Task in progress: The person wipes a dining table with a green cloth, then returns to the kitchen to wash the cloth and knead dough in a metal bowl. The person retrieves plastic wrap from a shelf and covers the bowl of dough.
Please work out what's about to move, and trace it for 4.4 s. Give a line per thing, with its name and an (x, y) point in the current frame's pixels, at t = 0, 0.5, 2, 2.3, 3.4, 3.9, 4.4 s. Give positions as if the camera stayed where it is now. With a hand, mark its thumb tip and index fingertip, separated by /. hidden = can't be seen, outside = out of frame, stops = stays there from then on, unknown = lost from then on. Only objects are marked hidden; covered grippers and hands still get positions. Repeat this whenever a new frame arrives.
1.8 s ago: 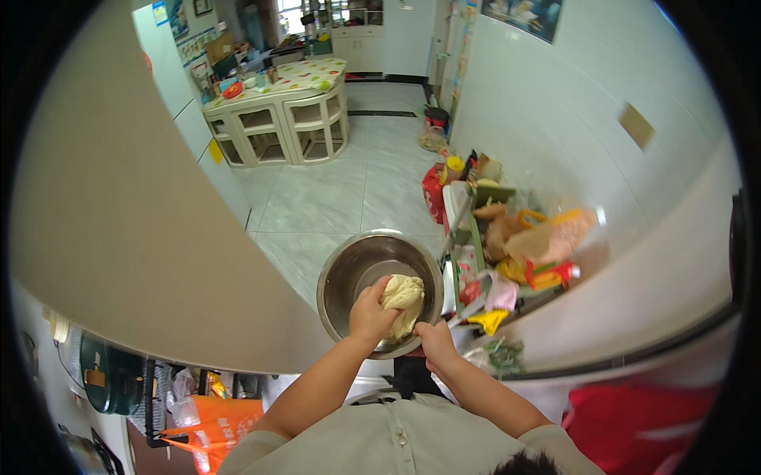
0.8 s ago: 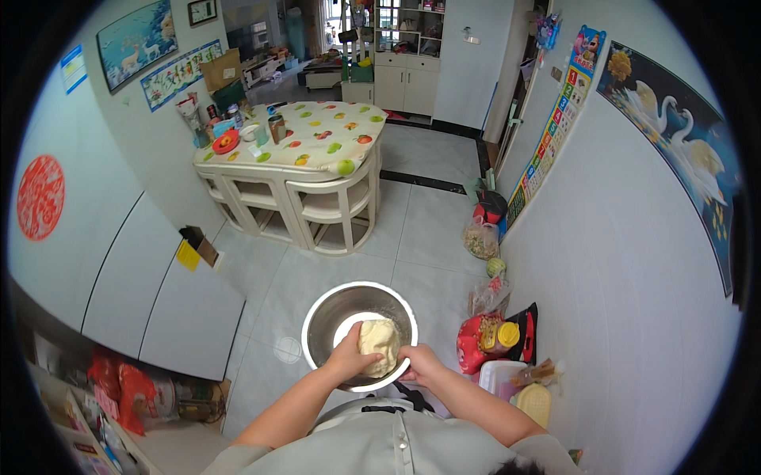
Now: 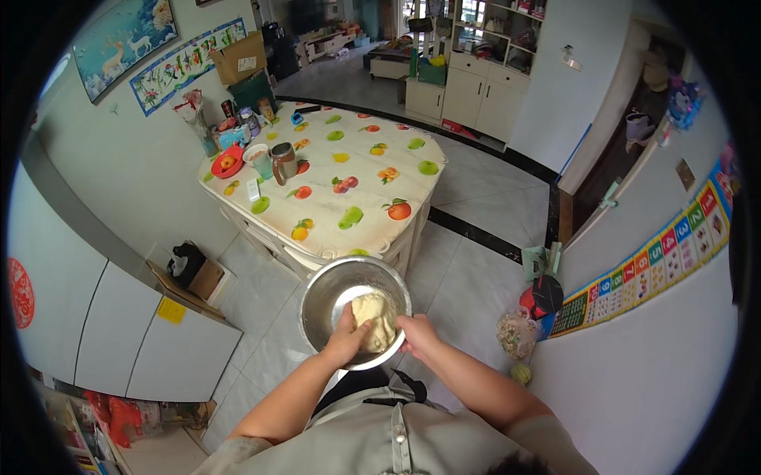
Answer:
stainless steel mixing bowl: (356, 312) (360, 224) stops
ball of pale dough: (373, 321) (368, 226) (366, 224) (358, 229) (370, 233) (363, 230) (372, 232)
left hand: (370, 324)/(358, 300) (356, 223)/(352, 223) (352, 202)/(353, 211) (376, 211)/(372, 219) (361, 213)/(357, 221) (388, 216)/(386, 214) (372, 208)/(366, 219)
right hand: (395, 321)/(390, 325) (393, 222)/(391, 227) (353, 195)/(349, 191) stops

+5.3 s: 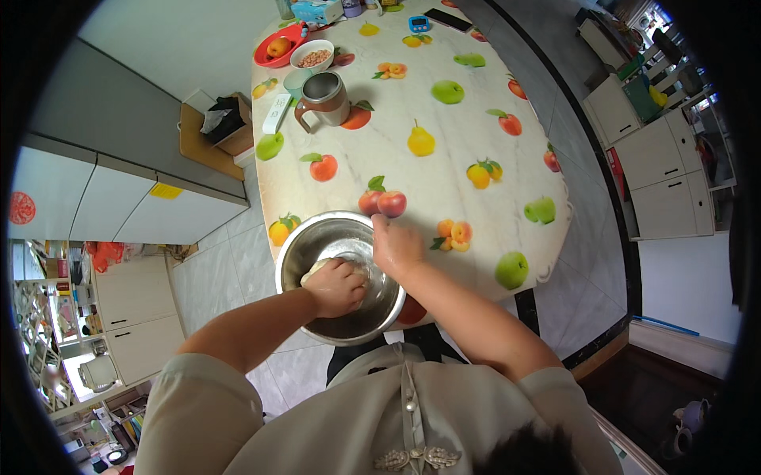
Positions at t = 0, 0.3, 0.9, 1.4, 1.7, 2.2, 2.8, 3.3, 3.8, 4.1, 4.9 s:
ball of pale dough: (329, 280) (354, 284) (323, 291) (329, 288) (336, 282) (343, 282) (339, 293) (367, 277) (349, 296) (348, 287) (353, 300)
left hand: (358, 299)/(359, 292) (380, 265)/(372, 255) (360, 315)/(366, 309) (369, 314)/(366, 308) (388, 290)/(379, 291) (360, 242)/(347, 239) (372, 318)/(367, 313) (390, 243)/(378, 246) (382, 309)/(391, 289) (384, 304)/(387, 296) (378, 297)/(376, 293)
right hand: (377, 234)/(380, 228) (377, 239)/(380, 229) (381, 232)/(379, 227) (378, 240)/(379, 227) (378, 240)/(379, 226) (383, 232)/(381, 220) (380, 241)/(378, 224) (377, 217)/(373, 205) (380, 217)/(374, 207) (376, 218)/(373, 208) (383, 215)/(375, 206)

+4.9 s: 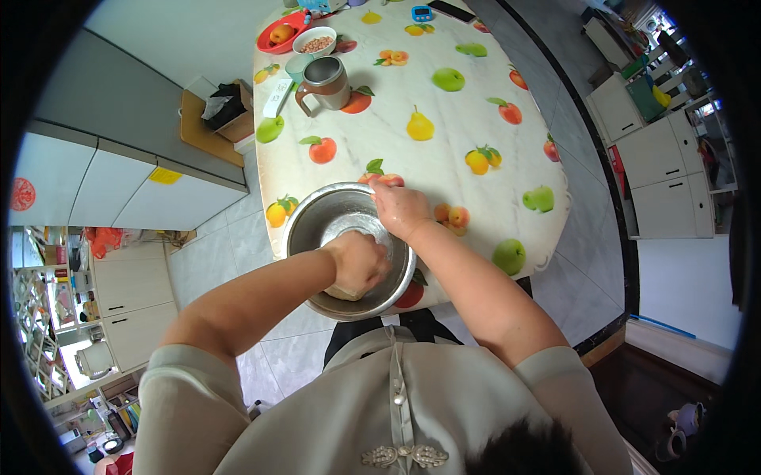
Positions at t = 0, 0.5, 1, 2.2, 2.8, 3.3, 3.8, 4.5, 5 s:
ball of pale dough: (348, 283) (338, 277) (353, 263) (349, 262) (321, 263) (335, 261) (351, 255) (355, 270) (356, 283)
left hand: (374, 280)/(372, 276) (370, 296)/(366, 290) (393, 251)/(383, 254) (386, 266)/(371, 263) (353, 282)/(348, 271) (362, 277)/(373, 262) (390, 247)/(388, 241) (355, 229)/(347, 225) (393, 265)/(386, 255)

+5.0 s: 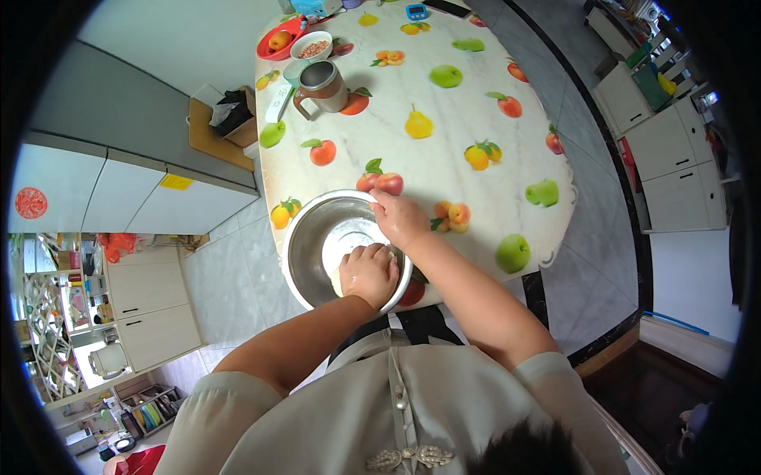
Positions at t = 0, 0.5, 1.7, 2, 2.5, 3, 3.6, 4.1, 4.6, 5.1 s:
ball of pale dough: (357, 281) (366, 267) (356, 282) (373, 275) (361, 273) (375, 273) (376, 270) (348, 292) (367, 279) (350, 275)
left hand: (393, 262)/(387, 253) (386, 233)/(380, 234) (394, 276)/(394, 270) (402, 246)/(393, 242) (376, 246)/(370, 222) (388, 273)/(391, 258) (391, 240)/(388, 235) (374, 310)/(387, 303) (404, 266)/(401, 260) (403, 265)/(393, 264)
right hand: (374, 206)/(373, 195) (375, 212)/(377, 204) (377, 214)/(377, 202) (379, 212)/(380, 206) (380, 211)/(384, 204) (377, 214)/(377, 202) (381, 210)/(380, 200) (382, 207)/(384, 205) (378, 214)/(380, 204) (381, 215)/(385, 211)

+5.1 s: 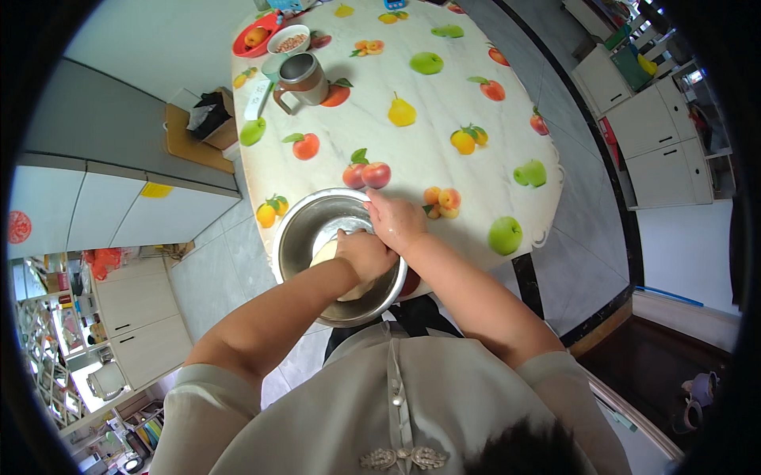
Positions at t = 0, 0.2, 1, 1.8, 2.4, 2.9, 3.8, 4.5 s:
ball of pale dough: (341, 268) (328, 267) (340, 273) (352, 275) (339, 288) (351, 269) (326, 281) (346, 268)
left hand: (395, 254)/(384, 254) (367, 273)/(361, 251) (361, 253)/(362, 246) (366, 225)/(360, 231) (362, 287)/(358, 281) (388, 257)/(383, 248) (357, 292)/(358, 281) (389, 252)/(384, 246)

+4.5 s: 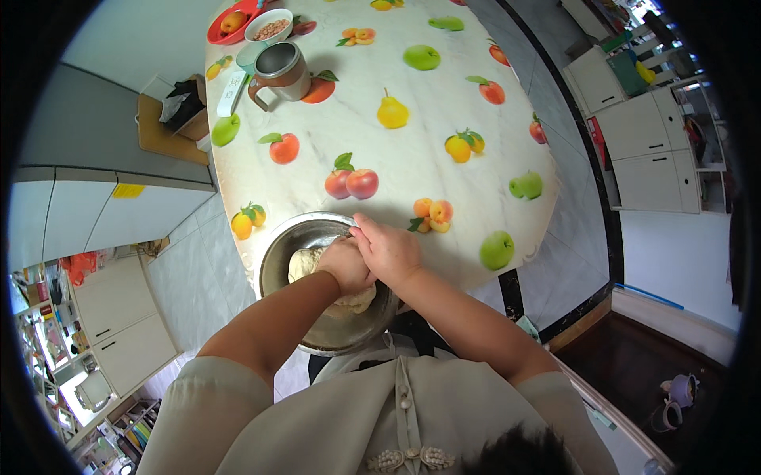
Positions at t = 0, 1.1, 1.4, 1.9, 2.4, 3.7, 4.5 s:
ball of pale dough: (331, 281) (326, 303) (332, 298) (328, 284) (349, 291) (341, 298) (341, 283)
left hand: (376, 265)/(370, 258) (363, 296)/(367, 283) (374, 281)/(377, 270) (306, 218)/(299, 241) (332, 270)/(331, 268) (355, 285)/(350, 271) (373, 263)/(363, 260)
right hand: (354, 233)/(358, 219) (354, 234)/(365, 236) (354, 237)/(365, 235) (360, 230)/(368, 222) (364, 224)/(373, 220) (361, 225)/(372, 225) (358, 235)/(364, 220)

